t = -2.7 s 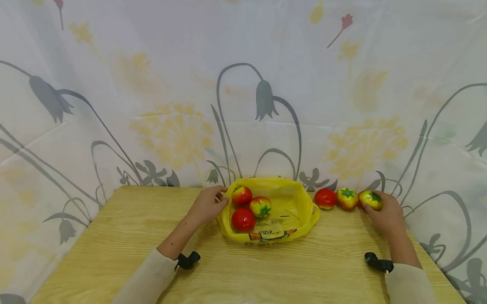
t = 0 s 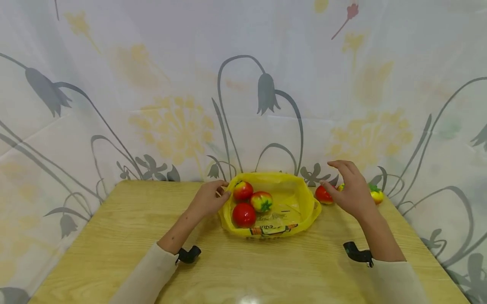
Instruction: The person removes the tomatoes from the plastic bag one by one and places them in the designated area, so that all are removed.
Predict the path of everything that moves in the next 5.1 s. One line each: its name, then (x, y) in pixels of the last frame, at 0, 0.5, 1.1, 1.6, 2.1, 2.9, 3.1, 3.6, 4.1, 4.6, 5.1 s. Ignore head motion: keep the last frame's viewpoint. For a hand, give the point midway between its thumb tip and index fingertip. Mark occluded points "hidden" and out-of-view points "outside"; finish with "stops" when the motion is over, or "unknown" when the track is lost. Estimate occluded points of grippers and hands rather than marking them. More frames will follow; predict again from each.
red and yellow tomato: (262, 202) (262, 202) (262, 202) (262, 202) (262, 202) (261, 203) (261, 203) (265, 209) (267, 210) (273, 204) (290, 192)
right hand: (326, 174) (309, 179) (291, 187) (278, 195) (269, 199) (264, 204) (263, 205) (264, 208) (266, 208) (272, 203) (289, 190)

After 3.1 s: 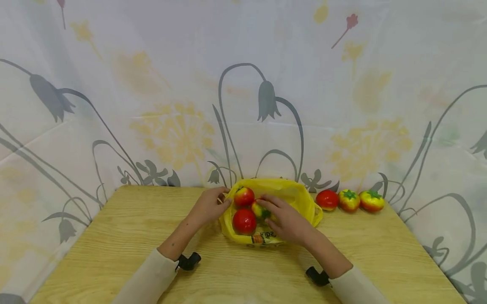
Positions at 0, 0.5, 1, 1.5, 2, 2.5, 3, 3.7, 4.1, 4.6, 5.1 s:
red and yellow tomato: (262, 209) (265, 215) (267, 216) (273, 210) (291, 198) (307, 194) (316, 193) (325, 197) (329, 203) (334, 212) (335, 217)
right hand: (263, 211) (264, 214) (266, 214) (272, 208) (289, 196) (305, 191) (315, 190) (324, 194) (327, 201) (332, 210) (335, 216)

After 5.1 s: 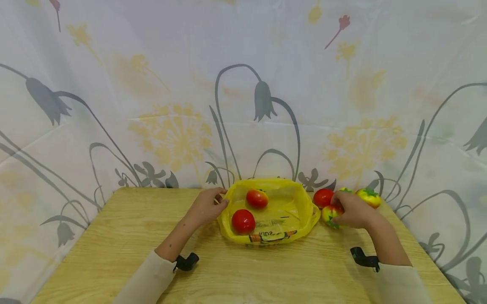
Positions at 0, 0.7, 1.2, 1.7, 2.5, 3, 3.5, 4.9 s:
right hand: (332, 214) (331, 214) (333, 214) (334, 210) (333, 216) (320, 198) (306, 195) (266, 194)

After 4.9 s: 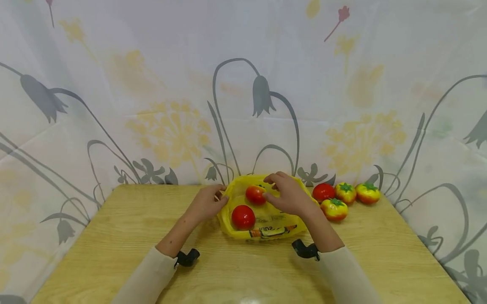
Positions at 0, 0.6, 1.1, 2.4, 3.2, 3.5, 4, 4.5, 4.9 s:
red and yellow tomato: (256, 195) (256, 195) (256, 200) (258, 200) (267, 196) (273, 197) (281, 198) (293, 201) (302, 202)
right hand: (266, 189) (260, 193) (256, 199) (256, 201) (265, 195) (271, 197) (279, 198) (291, 199) (299, 201)

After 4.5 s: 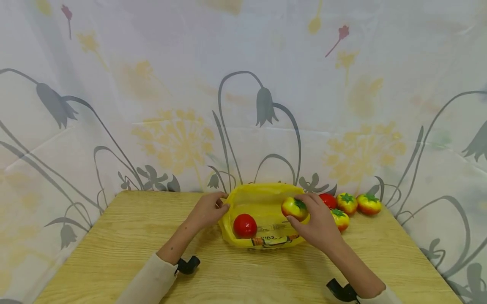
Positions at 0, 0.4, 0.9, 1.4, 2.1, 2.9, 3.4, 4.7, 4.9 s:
red and yellow tomato: (294, 209) (303, 210) (314, 211) (329, 212) (345, 213) (359, 213) (363, 215) (361, 221) (361, 221)
right hand: (292, 207) (301, 209) (311, 209) (326, 212) (343, 212) (357, 210) (361, 212) (360, 219) (360, 219)

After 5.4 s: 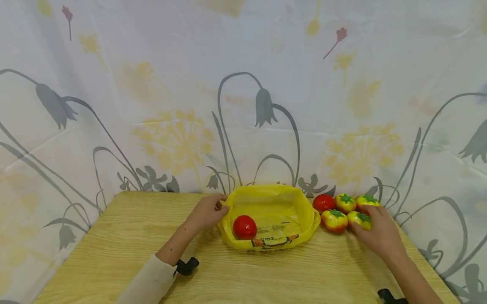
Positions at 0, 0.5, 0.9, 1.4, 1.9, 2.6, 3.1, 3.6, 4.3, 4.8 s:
right hand: (357, 214) (344, 212) (327, 212) (311, 211) (293, 211) (270, 213) (255, 218) (244, 222) (242, 224) (245, 220)

